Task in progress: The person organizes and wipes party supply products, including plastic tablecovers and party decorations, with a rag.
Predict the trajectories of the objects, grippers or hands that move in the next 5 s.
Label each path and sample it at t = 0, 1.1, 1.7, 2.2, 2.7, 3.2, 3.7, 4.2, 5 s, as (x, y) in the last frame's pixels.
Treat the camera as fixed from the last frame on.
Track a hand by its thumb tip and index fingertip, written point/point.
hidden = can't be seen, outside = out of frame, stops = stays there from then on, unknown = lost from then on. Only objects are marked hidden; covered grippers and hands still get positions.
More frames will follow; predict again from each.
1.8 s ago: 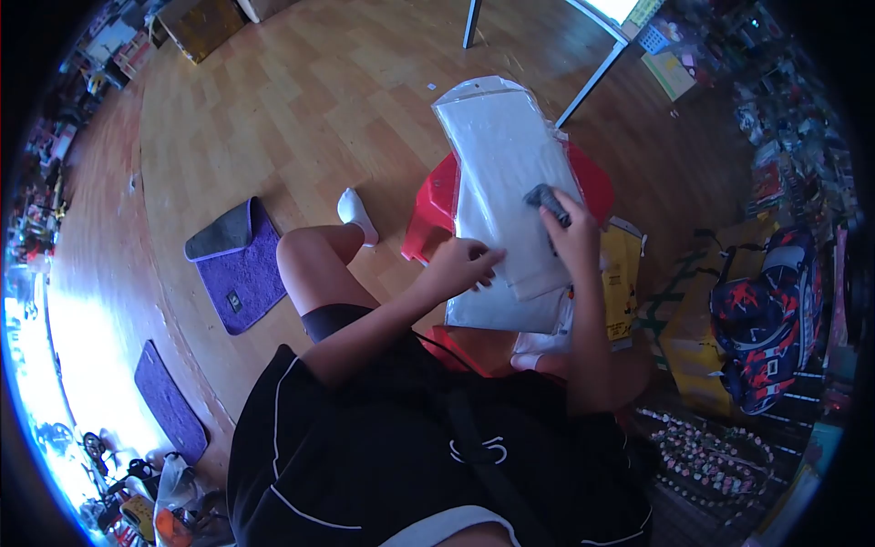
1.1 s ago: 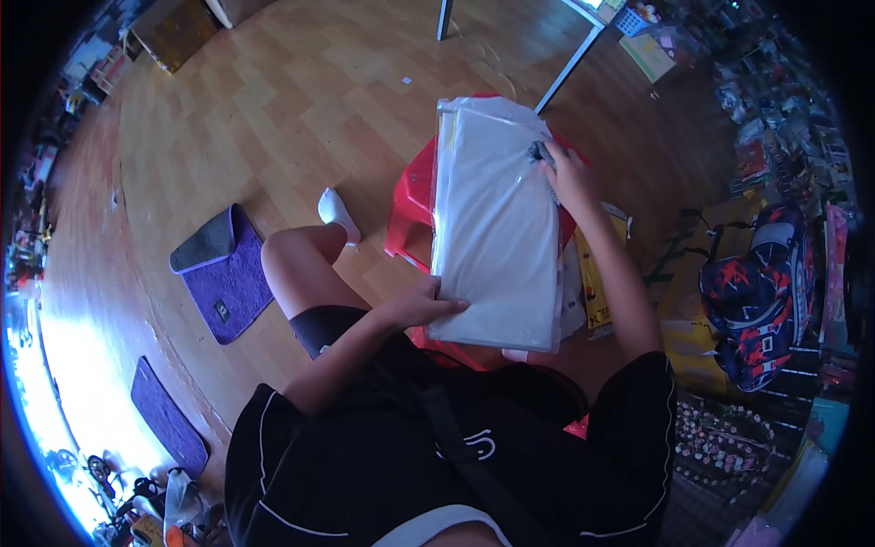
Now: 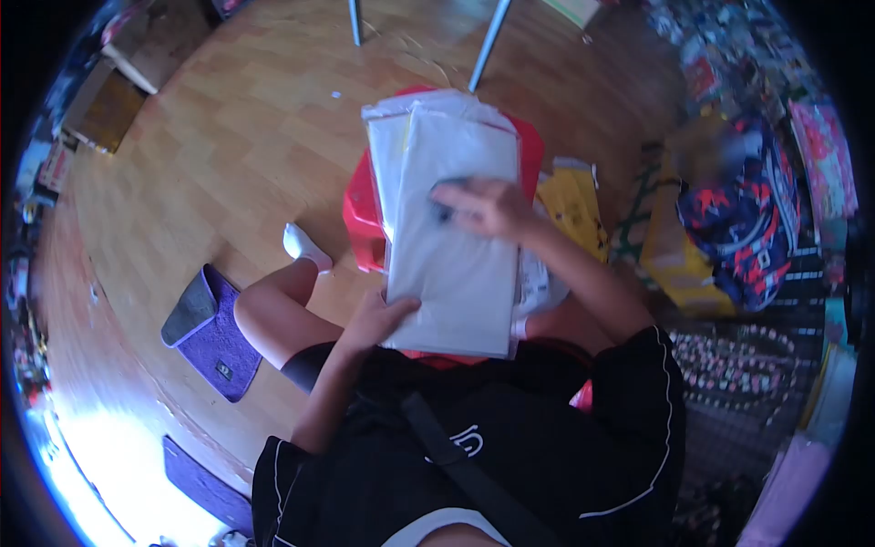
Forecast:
gray rag: (447, 200) (488, 213) (431, 211) (394, 221) (390, 150) (517, 176) (492, 187) (440, 300) (480, 304)
packaged white tablecover with yellow label: (455, 235) (566, 171) (443, 226) (442, 221) (441, 215) (439, 218) (446, 222) (447, 215) (430, 226)
left hand: (416, 301)/(418, 290) (458, 305)/(467, 244) (430, 288)/(430, 262) (429, 291)/(432, 268) (429, 291)/(427, 260) (425, 291)/(426, 263) (421, 302)/(428, 254) (422, 297)/(428, 267) (424, 301)/(421, 254)
right hand: (460, 209)/(448, 186) (515, 262)/(525, 195) (448, 221)/(416, 207) (411, 223)/(384, 211) (404, 156)/(391, 139) (515, 188)/(515, 163) (495, 203)/(494, 174) (465, 321)/(455, 289) (506, 330)/(510, 298)

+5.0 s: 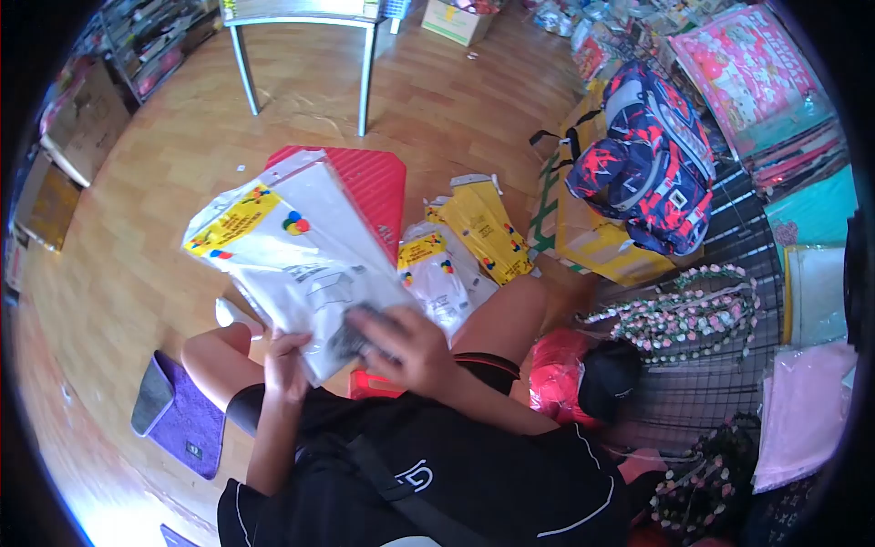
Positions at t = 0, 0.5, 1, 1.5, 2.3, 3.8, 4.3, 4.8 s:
gray rag: (355, 330) (352, 229) (345, 242) stops
packaged white tablecover with yellow label: (298, 271) (287, 274) (260, 334) (609, 228) (836, 284) (836, 302) (821, 303) hidden
left hand: (305, 338)/(300, 298) (243, 347)/(246, 308) (234, 358)/(243, 297) (513, 275)/(543, 265) (493, 251)/(505, 253) (497, 237)/(507, 235) (498, 245)/(501, 241) (384, 349)/(390, 339)
right hand: (375, 347)/(359, 315) (361, 245)/(358, 212) (360, 228)/(301, 274) (761, 225)/(749, 204) unknown

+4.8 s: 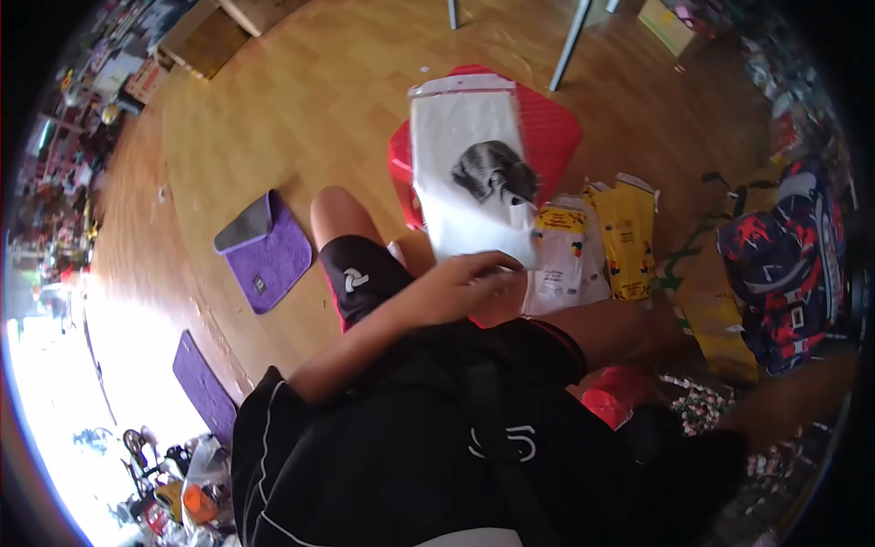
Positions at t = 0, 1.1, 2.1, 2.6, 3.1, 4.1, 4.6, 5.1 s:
gray rag: (495, 172) (438, 205) (448, 128) (480, 143) (439, 204) (559, 239) (561, 216) (433, 152)
packaged white tablecover with yellow label: (472, 175) (493, 160) (484, 178) (487, 179) (480, 129) (416, 85) (457, 136) (459, 139)
left hand: (484, 276)/(495, 272) (439, 224)/(447, 193) (423, 238)/(430, 212) (424, 224)/(433, 207) (444, 187)/(455, 176) (388, 83)/(405, 60) (428, 195)/(409, 159) (422, 202)/(433, 205)

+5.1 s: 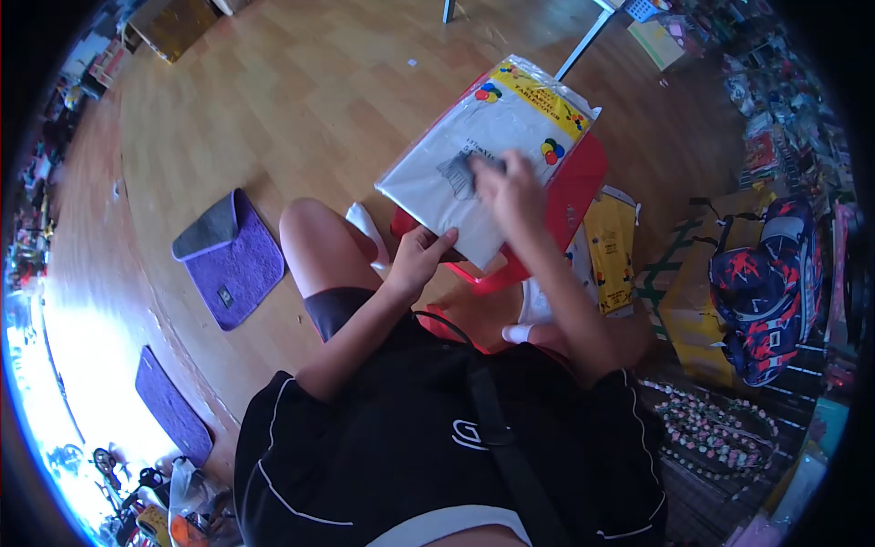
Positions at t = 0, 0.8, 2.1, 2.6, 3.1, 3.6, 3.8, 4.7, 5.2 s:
gray rag: (468, 174) (559, 97) (557, 174) (562, 178) stops
packaged white tablecover with yellow label: (488, 157) (483, 163) (414, 133) (751, 252) hidden hidden hidden hidden hidden
left hand: (453, 231)/(461, 233) (458, 235)/(465, 234) (315, 219)/(305, 190) (550, 267)/(553, 225) (601, 417)/(630, 393) (622, 384)/(647, 360) (622, 386)/(645, 362) (620, 394)/(653, 376) (606, 357)/(640, 344)
right hand: (488, 176)/(484, 161) (559, 95)/(560, 86) (564, 152)/(565, 137) (803, 330)/(817, 311) unknown

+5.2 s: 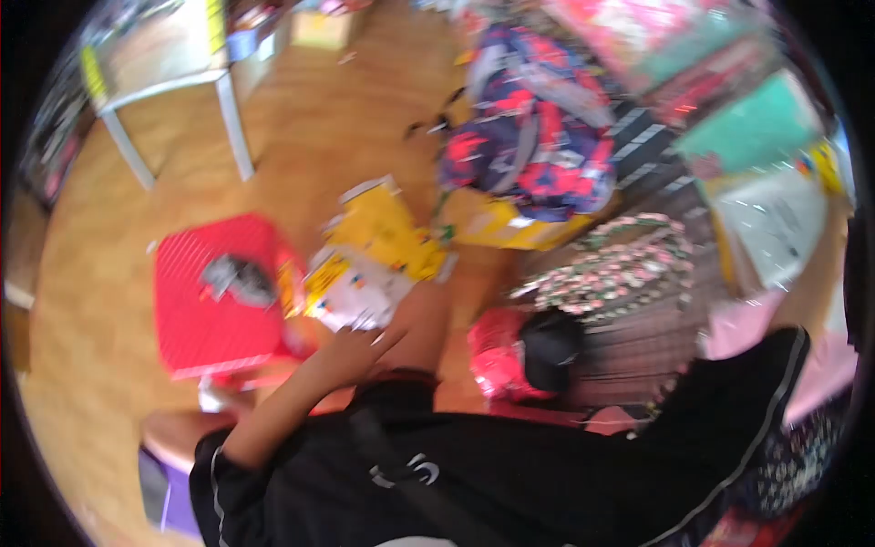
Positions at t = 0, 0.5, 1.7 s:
packaged white tablecover with balloon print: (353, 294) (353, 294) (343, 316)
left hand: (383, 365)/(400, 327) (301, 344)/(297, 310) (232, 447)/(202, 456)

